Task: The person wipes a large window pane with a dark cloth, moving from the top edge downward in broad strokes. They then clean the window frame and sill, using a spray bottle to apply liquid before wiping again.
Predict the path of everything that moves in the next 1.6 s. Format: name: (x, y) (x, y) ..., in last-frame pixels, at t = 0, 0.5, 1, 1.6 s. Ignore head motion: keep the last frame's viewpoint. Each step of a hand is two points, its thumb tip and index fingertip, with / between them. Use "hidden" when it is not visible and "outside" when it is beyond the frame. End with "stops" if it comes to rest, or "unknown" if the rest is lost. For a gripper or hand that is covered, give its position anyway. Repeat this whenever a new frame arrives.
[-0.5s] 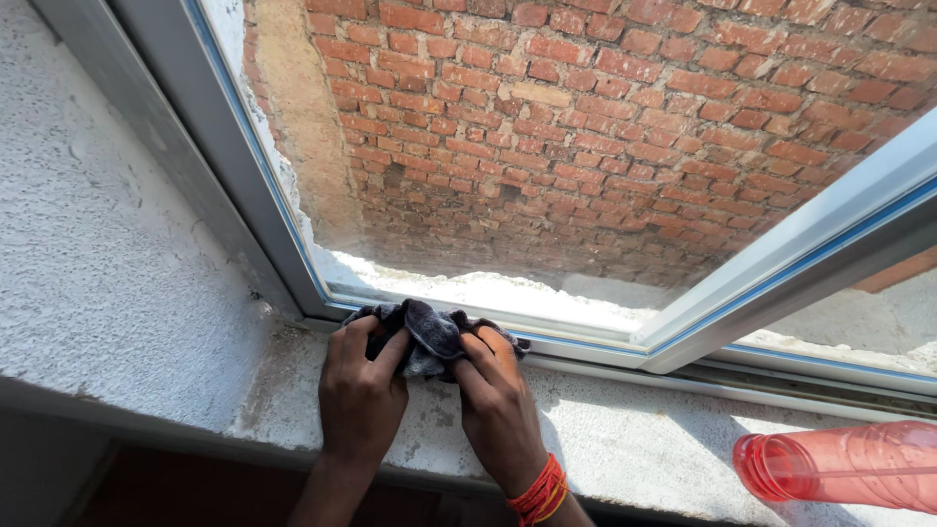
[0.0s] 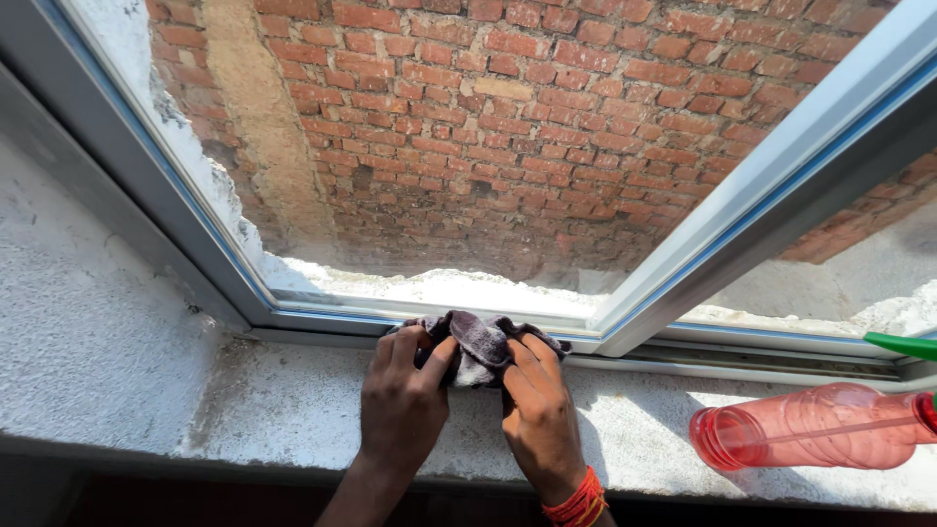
dark checkered cloth: (476, 347) (578, 356) (545, 356) (436, 349)
left hand: (446, 364)/(447, 339) (531, 377)/(550, 340) (502, 378)/(517, 347) (399, 370)/(409, 337)
right hand: (522, 388)/(507, 371) (607, 399)/(594, 365) (577, 412)/(567, 378) (462, 395)/(453, 370)

